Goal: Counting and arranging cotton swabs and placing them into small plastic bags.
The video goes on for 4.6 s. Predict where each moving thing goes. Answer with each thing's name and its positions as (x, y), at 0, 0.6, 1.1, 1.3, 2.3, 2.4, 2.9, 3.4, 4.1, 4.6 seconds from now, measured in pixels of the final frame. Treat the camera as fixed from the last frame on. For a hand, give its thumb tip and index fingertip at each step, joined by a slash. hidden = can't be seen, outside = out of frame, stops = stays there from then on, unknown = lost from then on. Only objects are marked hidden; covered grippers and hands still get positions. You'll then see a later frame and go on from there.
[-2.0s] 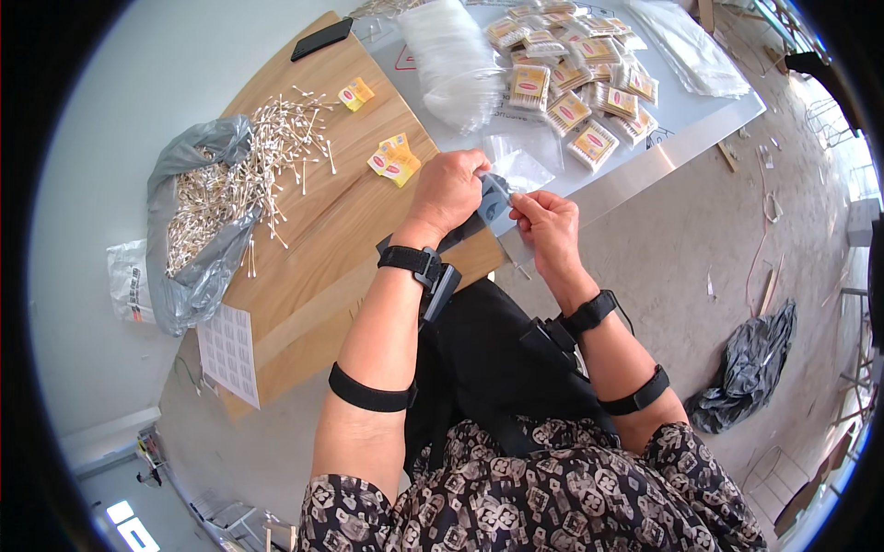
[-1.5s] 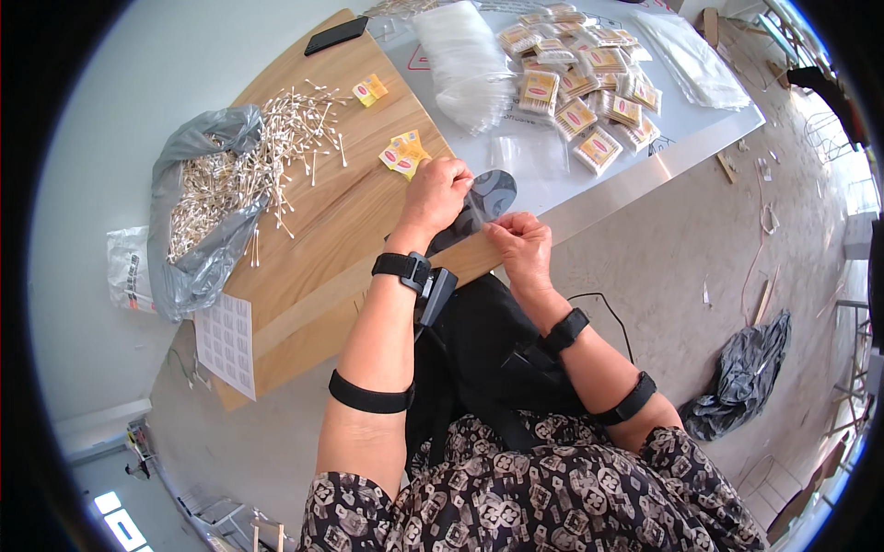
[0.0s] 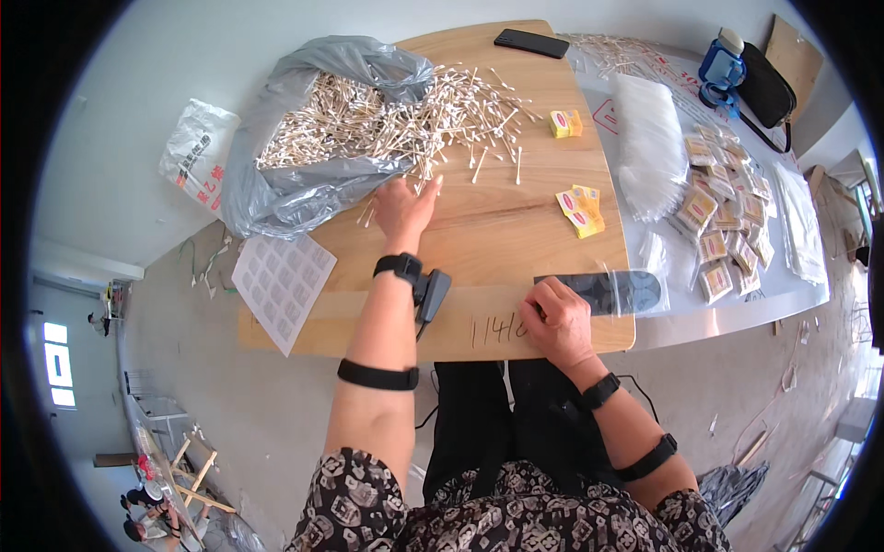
small bunch of cotton swabs: hidden hidden hidden (431, 144) (461, 256) (463, 264) (465, 268) (476, 266) stops
left hand: (438, 183)/(409, 188) (452, 186)/(437, 183) (452, 136)/(435, 136) (442, 152)/(436, 153) (486, 269)/(488, 261) (479, 277)/(485, 261) (436, 269)/(437, 243) (453, 281)/(445, 254) (492, 296)/(485, 290) (501, 303)/(497, 300)
right hand: (526, 301)/(536, 306) (531, 306)/(540, 308) (528, 310)/(536, 312) (529, 309)/(537, 309) (525, 298)/(535, 298) (526, 298)/(534, 291) (504, 272)/(505, 260) (524, 299)/(529, 294) (518, 278)/(527, 270) (531, 266)/(535, 262)

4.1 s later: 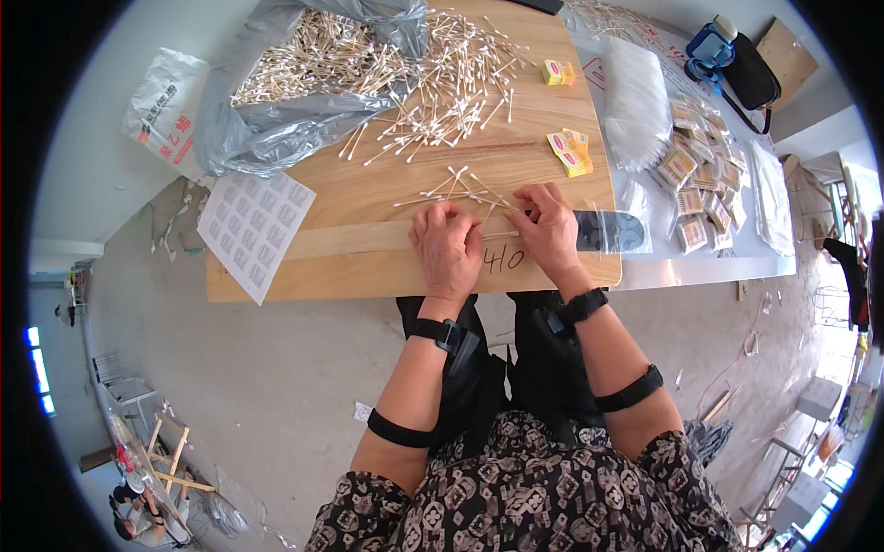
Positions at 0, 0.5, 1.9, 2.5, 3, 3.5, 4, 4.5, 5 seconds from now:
small bunch of cotton swabs: (464, 197) (469, 198) (473, 210) (462, 208) (468, 208) (480, 223) (483, 223) (495, 231) (499, 234)
left hand: (480, 231)/(474, 225) (490, 238)/(487, 235) (492, 249)/(487, 223) (430, 226)/(420, 198) (450, 215)/(448, 205) (475, 232)/(474, 228) (464, 225)/(463, 200) (461, 225)/(462, 195) (414, 217)/(415, 195)
right hand: (508, 214)/(517, 207) (520, 204)/(524, 200) (526, 216)/(532, 215) (504, 250)/(511, 240) (503, 250)/(510, 242) (504, 235)/(512, 217) (498, 202)/(501, 200) (524, 207)/(527, 208) (529, 210)/(534, 210)

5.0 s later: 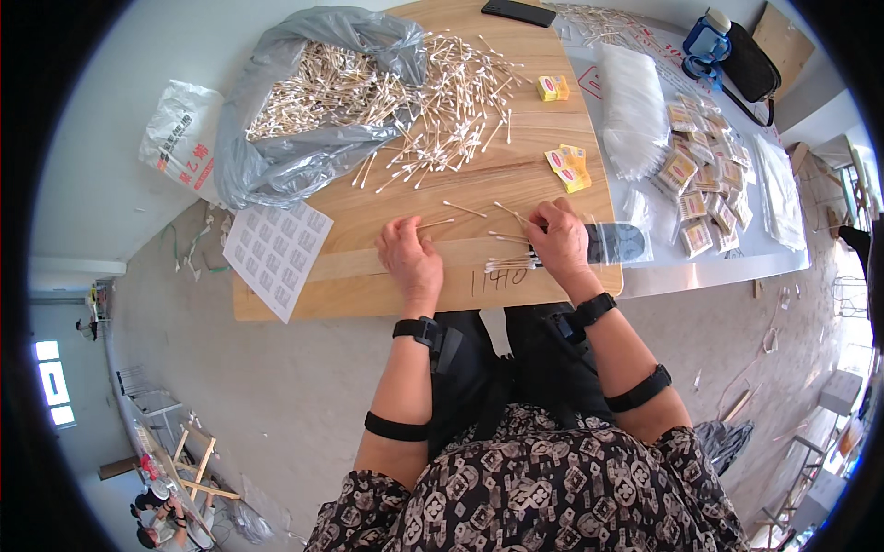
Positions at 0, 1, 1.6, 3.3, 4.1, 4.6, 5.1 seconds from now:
small bunch of cotton swabs: (503, 251) (520, 257) (513, 247) (504, 249) stops
left hand: (422, 239)/(421, 219) (528, 279)/(518, 236) (529, 269)/(513, 221) (510, 270)/(487, 227) stops
right hand: (530, 226)/(535, 225) (537, 238)/(535, 237) (545, 239)/(545, 226) (521, 244)/(522, 228) (532, 240)/(532, 221) (525, 258)/(525, 252) (524, 257)/(524, 251)

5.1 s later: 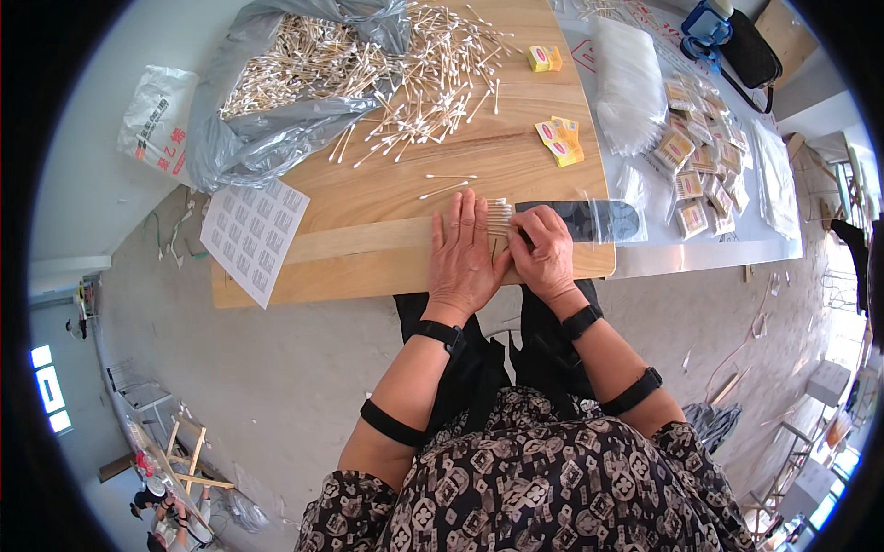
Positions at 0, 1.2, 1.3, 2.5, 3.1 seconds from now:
single cotton swab: (497, 97) (497, 97) (497, 97) (497, 97) (510, 147)
right hand: (514, 234)/(514, 227) (510, 231)/(515, 210) (509, 231)/(515, 209) (504, 165)/(509, 167) (525, 158)/(533, 156)

